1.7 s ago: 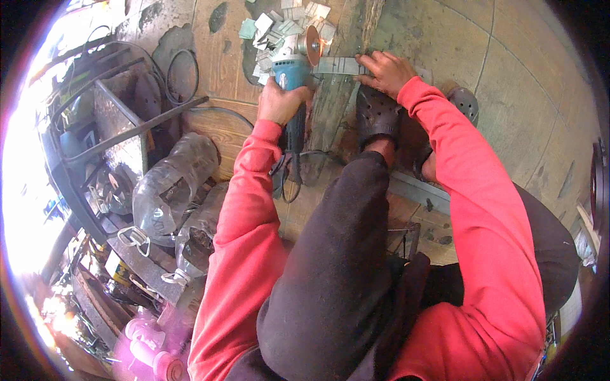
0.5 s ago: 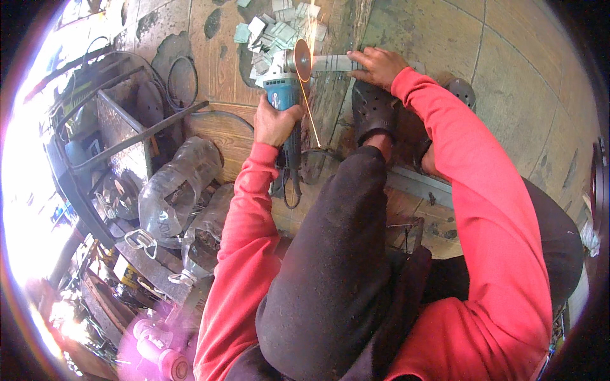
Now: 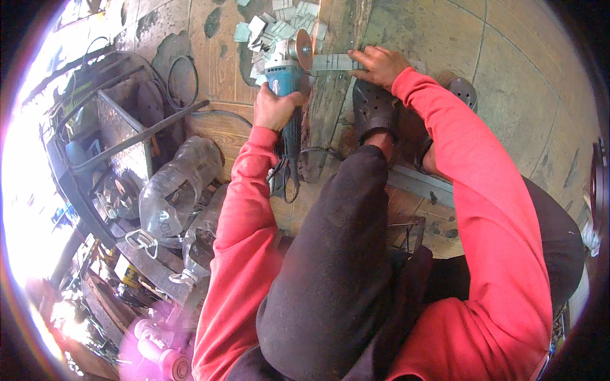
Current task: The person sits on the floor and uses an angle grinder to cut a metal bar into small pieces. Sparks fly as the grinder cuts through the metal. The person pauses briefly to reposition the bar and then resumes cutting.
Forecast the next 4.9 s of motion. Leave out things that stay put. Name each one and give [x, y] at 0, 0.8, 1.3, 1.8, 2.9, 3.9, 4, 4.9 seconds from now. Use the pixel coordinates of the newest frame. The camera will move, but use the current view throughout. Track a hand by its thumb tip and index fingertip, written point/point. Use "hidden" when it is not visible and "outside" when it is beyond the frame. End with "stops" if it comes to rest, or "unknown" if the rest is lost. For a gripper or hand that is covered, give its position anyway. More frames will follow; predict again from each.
blue angle grinder: [285, 82] [284, 85] [283, 89] [281, 93] [297, 80] [287, 89] [288, 87] [288, 78]
left hand: [297, 96]/[280, 88] [300, 99]/[279, 92] [299, 104]/[278, 95] [298, 108]/[278, 97] [311, 93]/[286, 84] [301, 101]/[287, 90] [301, 100]/[287, 89] [304, 92]/[281, 82]
right hand: [354, 73]/[349, 53] [351, 73]/[349, 53] [352, 71]/[349, 53] [350, 70]/[350, 53] [362, 75]/[362, 52] [341, 64]/[364, 59] [340, 64]/[365, 59] [335, 52]/[368, 62]

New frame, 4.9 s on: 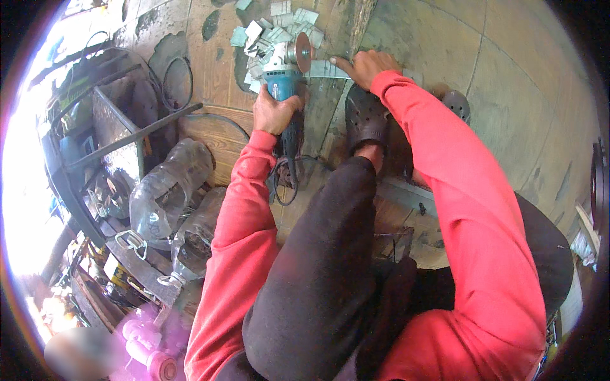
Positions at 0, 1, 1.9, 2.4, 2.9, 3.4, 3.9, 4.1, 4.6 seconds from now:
blue angle grinder: [282, 85] [279, 95] [278, 92] [279, 95] [278, 97] [280, 85] [279, 88] [278, 83] [279, 80]

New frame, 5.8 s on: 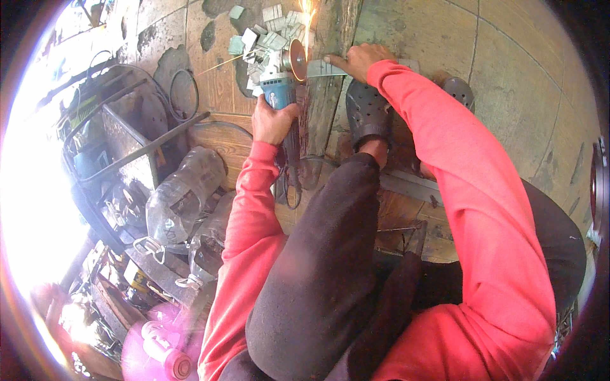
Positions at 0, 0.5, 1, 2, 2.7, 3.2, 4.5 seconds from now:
blue angle grinder: [278, 94] [279, 103] [267, 125] [285, 91] stops
left hand: [296, 107]/[272, 98] [295, 115]/[274, 105] [283, 135]/[272, 125] [298, 102]/[284, 93] [299, 100]/[282, 91] [300, 100]/[281, 91] [301, 101]/[275, 91]
right hand: [324, 59]/[357, 67] [323, 59]/[356, 65] [359, 68]/[382, 57] [344, 70]/[357, 59] [342, 69]/[354, 57] [345, 67]/[352, 54] [344, 67]/[349, 54]

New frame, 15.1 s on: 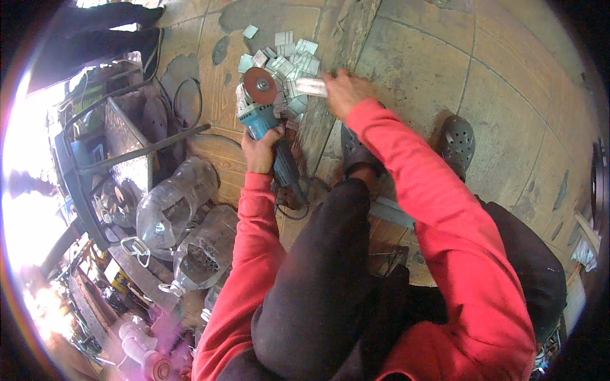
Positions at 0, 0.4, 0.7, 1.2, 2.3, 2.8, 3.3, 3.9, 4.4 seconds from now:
blue angle grinder: [262, 124] [261, 123] [276, 108] [279, 98] [283, 96] [282, 101] [280, 107] [278, 113] [281, 94]
flat metal bar with marked lines: [322, 89] [346, 89] [343, 87] stops
left hand: [277, 129]/[268, 120] [276, 128]/[267, 120] [288, 117]/[278, 107] [291, 110]/[278, 100] [295, 107]/[276, 96] [296, 111]/[275, 99] [295, 116]/[274, 105] [293, 123]/[270, 110] [296, 107]/[275, 94]
right hand: [334, 94]/[334, 81] [349, 101]/[349, 80] [350, 99]/[348, 79] [351, 98]/[343, 79] stops

